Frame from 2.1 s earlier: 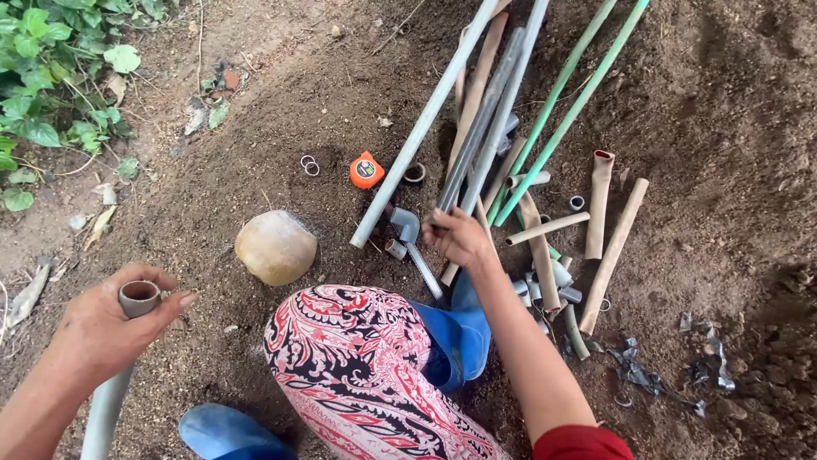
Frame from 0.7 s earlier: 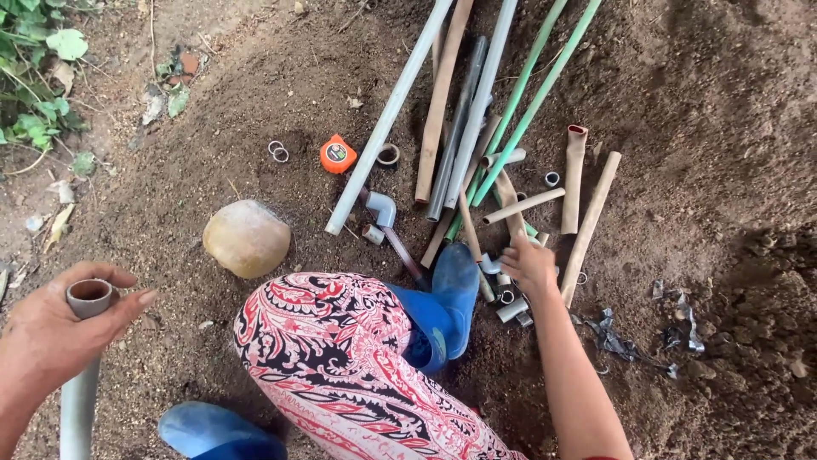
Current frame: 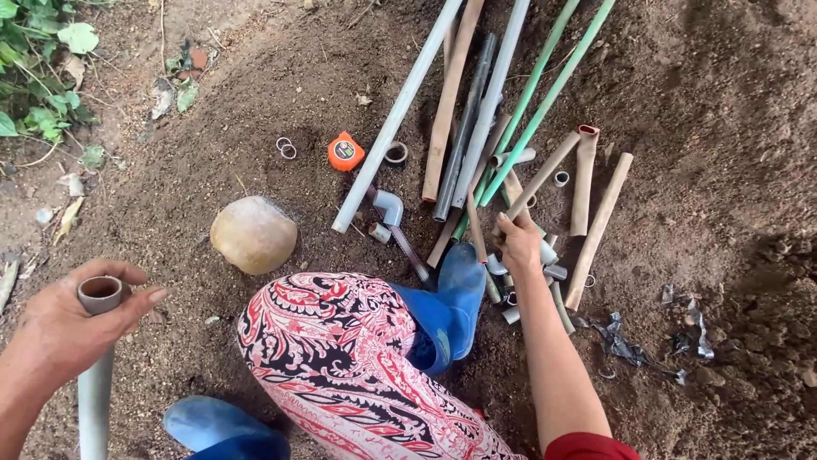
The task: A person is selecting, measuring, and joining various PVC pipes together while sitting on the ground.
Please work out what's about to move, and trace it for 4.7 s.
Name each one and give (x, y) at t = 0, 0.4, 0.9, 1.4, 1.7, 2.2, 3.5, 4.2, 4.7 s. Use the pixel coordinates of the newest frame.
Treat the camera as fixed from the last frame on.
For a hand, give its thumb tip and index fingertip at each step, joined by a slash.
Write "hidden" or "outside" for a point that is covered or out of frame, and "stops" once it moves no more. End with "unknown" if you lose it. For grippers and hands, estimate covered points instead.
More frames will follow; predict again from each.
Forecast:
gray PVC pipe: (94, 394) (95, 396) (93, 394) (93, 391) (98, 393) (101, 395) (109, 364) (93, 373) (149, 243)
bright green hose: (550, 97) (550, 97) (550, 97) (550, 97) (550, 97) (551, 102) (586, 28) outside outside
short beige tube: (543, 175) (515, 188) hidden hidden hidden hidden hidden hidden hidden
thin tan tube: (476, 227) (476, 227) (476, 227) (458, 216) (436, 225) (449, 224) (449, 224) hidden hidden
left hand: (156, 304)/(139, 295) (159, 299)/(139, 303) (154, 298)/(140, 289) (153, 302)/(138, 287) (159, 307)/(140, 303) (161, 306)/(145, 297) (164, 284)/(156, 284) (182, 263)/(166, 240) (180, 260)/(169, 240)
right hand: (502, 217)/(504, 209) (502, 198)/(501, 196) (508, 235)/(508, 233) (451, 242)/(460, 236) (443, 215)/(440, 230) (466, 224)/(483, 214) (499, 181)/(499, 164) (517, 34)/(535, 6) (94, 138)/(67, 113)

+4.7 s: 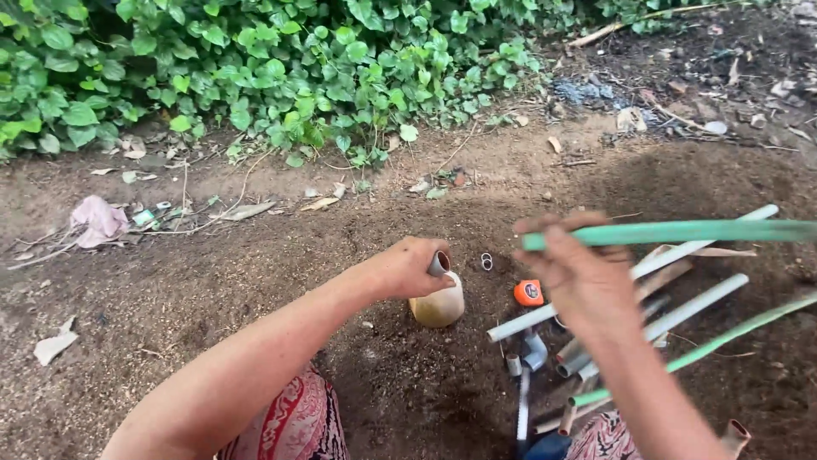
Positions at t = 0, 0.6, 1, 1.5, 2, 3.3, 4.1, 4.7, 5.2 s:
gray PVC pipe: (437, 264) (436, 270) (256, 335) (275, 309) (280, 314) (290, 279) (299, 274) (315, 276) (327, 277)
bright green hose: (702, 231) (617, 234) (605, 231) (605, 234) (615, 241) (593, 265) (534, 230) (520, 236) (511, 243)
left hand: (448, 287)/(444, 270) (443, 298)/(438, 278) (442, 294)/(440, 265) (437, 286)/(432, 275) (446, 293)/(434, 278) (444, 278)/(443, 265) (446, 254)/(446, 255) (456, 257)/(454, 259) (464, 259)/(466, 261)
right hand: (552, 231)/(566, 221) (456, 255)/(467, 249) (446, 253)/(452, 249) (467, 234)/(450, 248) (461, 253)/(463, 264) (508, 242)/(503, 261) (577, 222)/(574, 219) (540, 219)/(530, 222) (513, 226)/(501, 235)

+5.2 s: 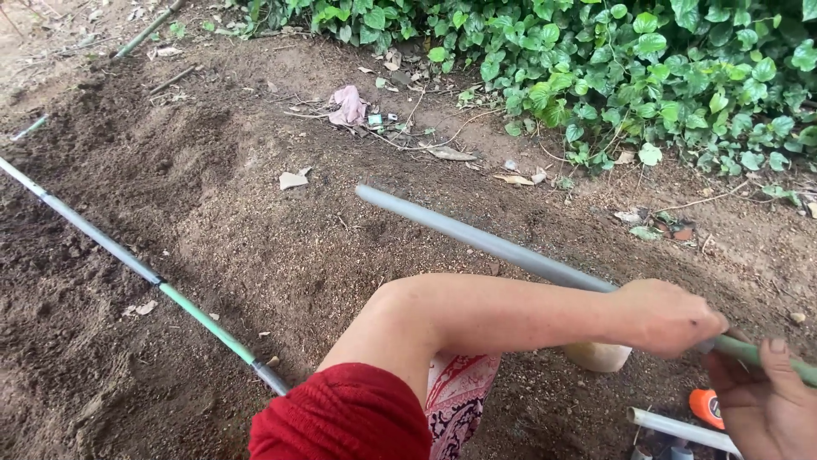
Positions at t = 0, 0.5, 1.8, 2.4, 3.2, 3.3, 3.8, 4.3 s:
gray PVC pipe: (523, 258) (527, 235) (502, 223) (502, 230) (512, 262) (501, 259) (516, 273) (494, 277)
bright green hose: (753, 355) (758, 352) (736, 360) (685, 322) (724, 338) (787, 359) outside outside
left hand: (693, 334)/(692, 338) (687, 327)/(684, 322) (645, 305)/(658, 303) (618, 303)/(640, 291) (641, 329)/(658, 309) (639, 315)/(643, 304) (671, 330)/(668, 321) (653, 342)/(656, 324)
right hand: (777, 340)/(744, 338) outside outside (806, 349)/(767, 354) outside outside (774, 351)/(754, 351) outside

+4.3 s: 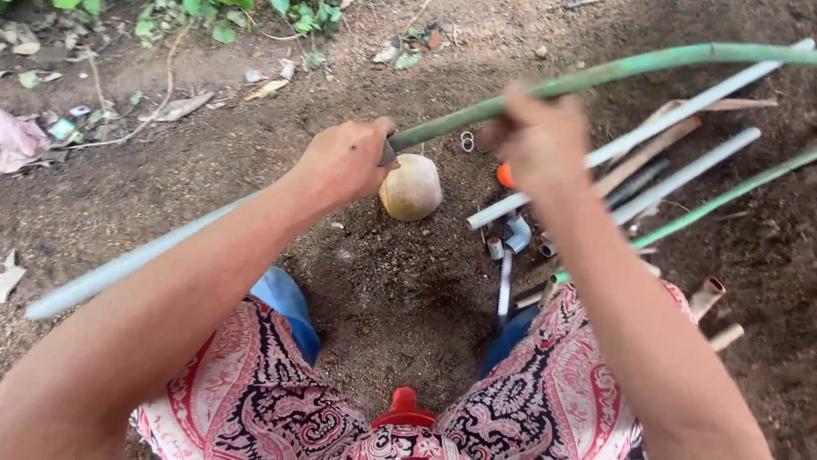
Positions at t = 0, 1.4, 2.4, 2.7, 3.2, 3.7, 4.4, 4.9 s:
gray PVC pipe: (204, 226) (93, 157) (253, 181) (265, 183) (268, 180) (271, 179) (281, 186) (284, 182)
bright green hose: (587, 79) (566, 204) stops
short gray pipe coupling: (495, 249) (495, 249) (495, 249) (475, 259) (429, 256) (434, 194) (410, 166) (426, 176)
left hand: (390, 164)/(381, 146) (279, 155)/(278, 138) (379, 185)/(373, 164) (394, 189)/(389, 164) (392, 183)/(390, 165) (392, 181)/(389, 164) (396, 185)/(396, 168) (391, 180)/(386, 166)
right hand: (512, 85)/(525, 84) (581, 208)/(586, 170) (481, 266)/(489, 242) (474, 273)/(480, 250) (424, 260)/(436, 259) (435, 189)/(447, 192) (414, 164)/(424, 165) (429, 172)/(438, 167)

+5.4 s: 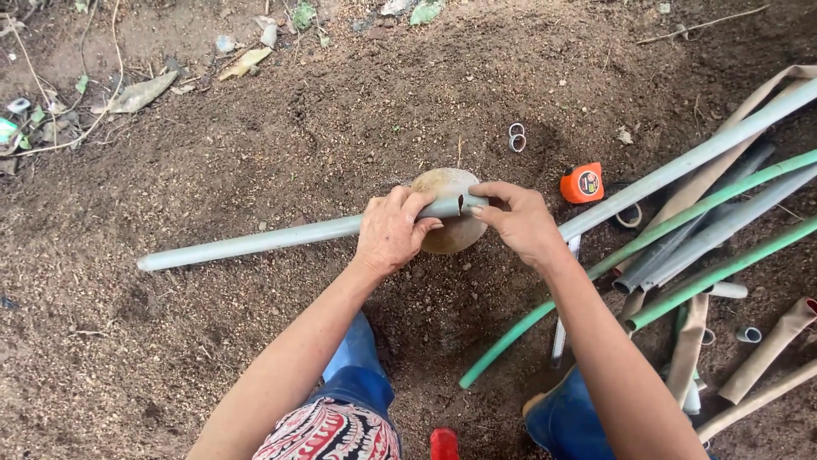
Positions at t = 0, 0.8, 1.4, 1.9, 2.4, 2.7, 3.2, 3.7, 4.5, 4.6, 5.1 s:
gray PVC pipe: (299, 235) (292, 235) (294, 243) (296, 243) (298, 243) (299, 243) (300, 244) (300, 244) (316, 248) (312, 248) (301, 246)
faded green hose: (725, 270) (725, 270) (725, 270) (725, 270) outside outside stops
black pipe: (683, 230) (683, 230) (683, 230) (684, 229) (680, 272) stops
gray-brown tube: hidden hidden hidden hidden (679, 283) (679, 283) (675, 289) (785, 248) (711, 264) (694, 246) (617, 215)
short gray pipe coupling: (474, 203) (471, 204) (519, 322) stops
left hand: (439, 222)/(432, 195) (437, 223)/(430, 197) (436, 233)/(426, 202) (431, 230)/(419, 200) (427, 228)/(416, 202) (427, 229)/(415, 202) (427, 229)/(416, 203) (429, 228)/(419, 203) (446, 234)/(435, 206) stops
right hand: (475, 213)/(475, 189) (470, 217)/(472, 192) (562, 255)/(576, 248) (622, 251)/(623, 255) (662, 308)/(667, 309) (647, 280)/(659, 282) (634, 309)/(641, 312) (729, 238)/(735, 238) (695, 248)/(690, 250) (665, 233)/(663, 233) (591, 201)/(592, 200)

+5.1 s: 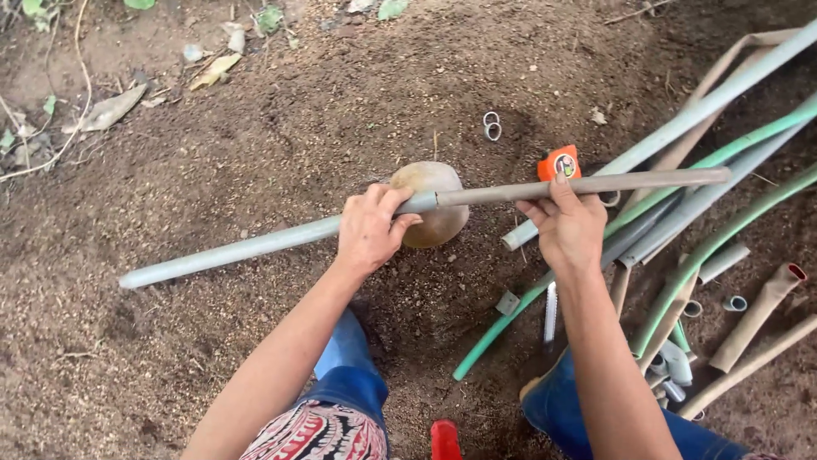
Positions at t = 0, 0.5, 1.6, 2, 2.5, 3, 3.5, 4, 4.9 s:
black pipe: (638, 230) (638, 230) (638, 230) (638, 230) (638, 230) (638, 230) (638, 230) (728, 205) (679, 140)
long light gray PVC pipe: (677, 128) (677, 128) (677, 128) (677, 128) (709, 125) outside outside stops
gray-brown tube: (583, 187) (537, 175) (469, 199) (465, 194) (472, 191) (468, 190) stops
left hand: (419, 220)/(409, 192) (420, 219)/(411, 193) (397, 216)/(408, 198) (419, 221)/(412, 190) stops
right hand: (562, 176)/(565, 176) (467, 180)/(477, 179) (511, 182)/(517, 180) (540, 215)/(549, 210) (547, 205)/(593, 213) (674, 237)/(688, 234) (667, 240)/(691, 233) (691, 223)/(687, 221) (548, 165)/(554, 158)

